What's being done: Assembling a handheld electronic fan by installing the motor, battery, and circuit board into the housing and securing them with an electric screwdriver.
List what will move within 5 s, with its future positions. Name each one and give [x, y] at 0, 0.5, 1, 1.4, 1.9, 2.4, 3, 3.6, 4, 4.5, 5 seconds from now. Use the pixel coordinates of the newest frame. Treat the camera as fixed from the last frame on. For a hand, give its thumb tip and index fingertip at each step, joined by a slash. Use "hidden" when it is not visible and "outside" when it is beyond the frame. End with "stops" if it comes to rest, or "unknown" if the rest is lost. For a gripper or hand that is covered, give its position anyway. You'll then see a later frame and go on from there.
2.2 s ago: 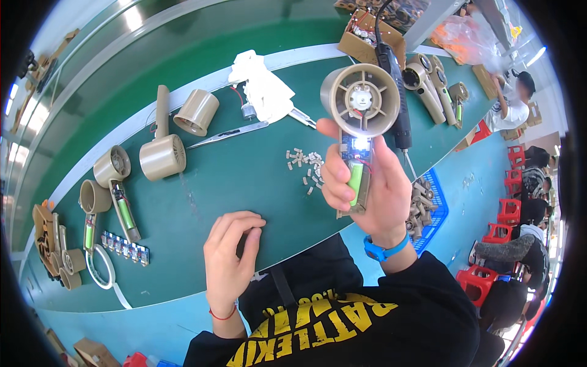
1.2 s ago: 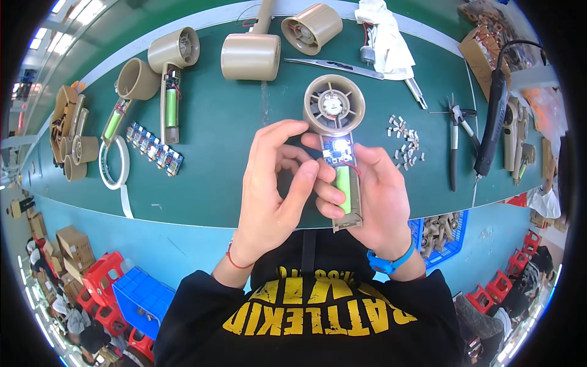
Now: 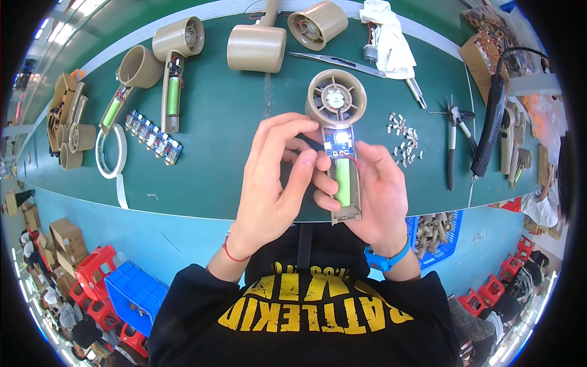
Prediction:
beige fan housing with green battery and circuit board: [338, 139] [338, 140] [338, 138] [339, 139] [339, 138] [343, 135] [286, 161] [290, 167] [290, 155] [292, 159] [304, 158]
black electric screwdriver: [490, 127] [490, 127] [490, 127] [490, 127] [490, 127] [490, 127] [490, 127] [490, 127] [499, 102] [515, 157] [355, 144]
left hand: [308, 156]/[314, 128] [306, 155]/[314, 130] [307, 156]/[315, 132] [307, 156]/[316, 133] [308, 156]/[318, 134] [312, 157]/[318, 132] [284, 175]/[250, 121] [304, 190]/[296, 151] [297, 172]/[296, 139] [285, 177]/[289, 144] [289, 173]/[290, 140]
right hand: [366, 139]/[326, 141] [363, 142]/[320, 160] [364, 138]/[321, 159] [362, 138]/[323, 158] [363, 137]/[325, 161] [369, 134]/[329, 154] [356, 144]/[349, 122] [393, 91]/[391, 72] [481, 122]/[492, 122] unknown

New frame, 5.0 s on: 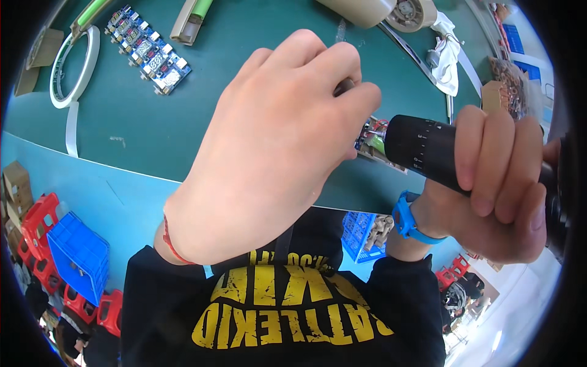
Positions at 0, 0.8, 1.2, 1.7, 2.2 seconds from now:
beige fan housing with green battery and circuit board: [361, 136] [361, 134] [362, 119] [352, 118] [345, 116]
black electric screwdriver: [477, 161] [485, 161] [478, 130] [522, 194] [500, 160]
left hand: [329, 146]/[358, 110] [332, 145]/[360, 106] [332, 128]/[360, 88] [323, 127]/[357, 96] [316, 128]/[345, 95]
right hand: [527, 228]/[543, 183] [515, 224]/[551, 176] [553, 200]/[551, 189] [550, 205]/[558, 192] [527, 162]/[528, 155]

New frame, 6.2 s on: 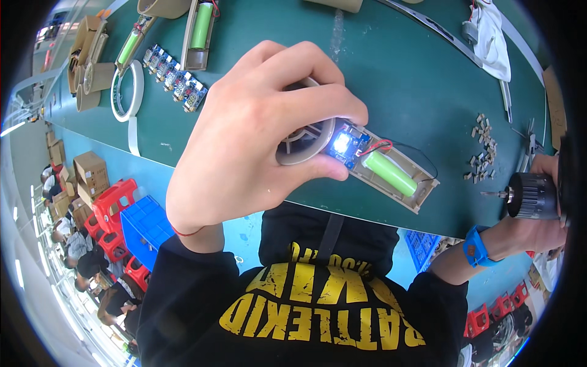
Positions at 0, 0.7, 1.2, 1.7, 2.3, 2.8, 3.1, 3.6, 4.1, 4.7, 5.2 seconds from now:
beige fan housing with green battery and circuit board: [344, 144] [343, 143] [371, 161] [456, 251] [491, 168] [500, 102] [498, 70] [418, 113] [424, 121] [421, 127] [413, 128]
black electric screwdriver: hidden [547, 208] [559, 178] stops
left hand: [335, 181]/[349, 120] [346, 177]/[329, 45] [370, 201]/[387, 40] unknown

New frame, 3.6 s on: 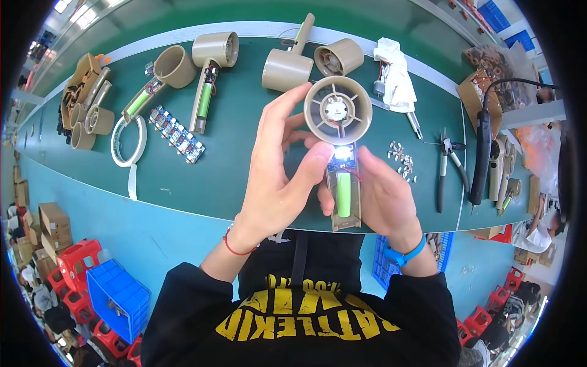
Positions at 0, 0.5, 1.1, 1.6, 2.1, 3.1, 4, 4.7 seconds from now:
beige fan housing with green battery and circuit board: [341, 149] [347, 153] [345, 157] [341, 160] [417, 128] [371, 118] [325, 168] [307, 170]
left hand: [324, 150]/[305, 88] [328, 156]/[308, 96] [329, 163]/[307, 103] unknown
right hand: [367, 141]/[320, 156] [368, 149]/[319, 151] [368, 149]/[316, 152] [365, 151]/[322, 176] [451, 146]/[406, 170] [399, 107]/[342, 110] [345, 157]/[311, 184] [392, 188]/[386, 172]

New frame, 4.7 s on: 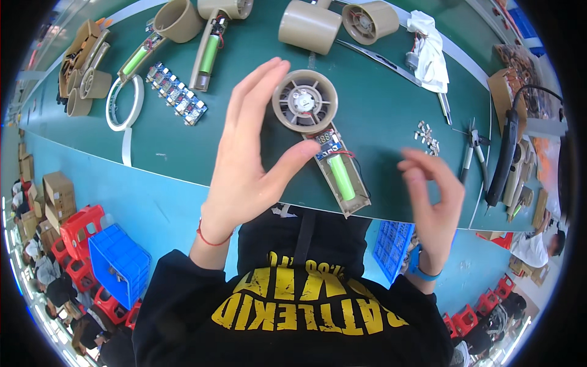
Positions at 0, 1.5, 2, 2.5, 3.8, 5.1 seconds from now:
beige fan housing with green battery and circuit board: [323, 138] [305, 127] [291, 128] [290, 131] [297, 129] [298, 131]
metal tweezers: [380, 61] [380, 61] [380, 61] [380, 61] [336, 134] [331, 136]
left hand: [311, 145]/[288, 68] [324, 160]/[275, 92] [301, 165]/[271, 98] [301, 159]/[279, 106] [302, 161]/[283, 104] [301, 159]/[289, 110]
right hand: [413, 170]/[409, 151] [327, 133]/[325, 120] [423, 120]/[422, 110] [396, 81]/[397, 63] [352, 143]/[352, 139] [335, 139]/[356, 167]

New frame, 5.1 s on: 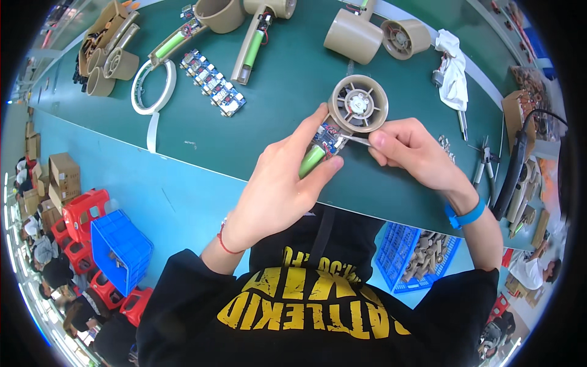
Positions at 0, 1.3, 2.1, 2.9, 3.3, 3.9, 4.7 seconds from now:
beige fan housing with green battery and circuit board: [334, 134] [342, 141] [351, 140] [351, 139] [352, 139] [355, 141] [359, 141]
black electric screwdriver: [510, 178] [515, 179] [446, 161] [437, 166] [435, 163] [425, 152] [421, 165]
metal tweezers: [369, 142] [413, 101] stops
left hand: [334, 160]/[326, 113] [332, 121]/[326, 118] [340, 130]/[334, 120] [342, 133]/[334, 119] [343, 135]/[335, 121] [343, 131]/[337, 122] [345, 132]/[340, 124]
right hand: [369, 145]/[384, 173] [519, 167]/[516, 158] [543, 246]/[515, 164] [439, 245]/[505, 179] [437, 237]/[498, 179] [445, 218]/[498, 162] [465, 230]/[480, 227]

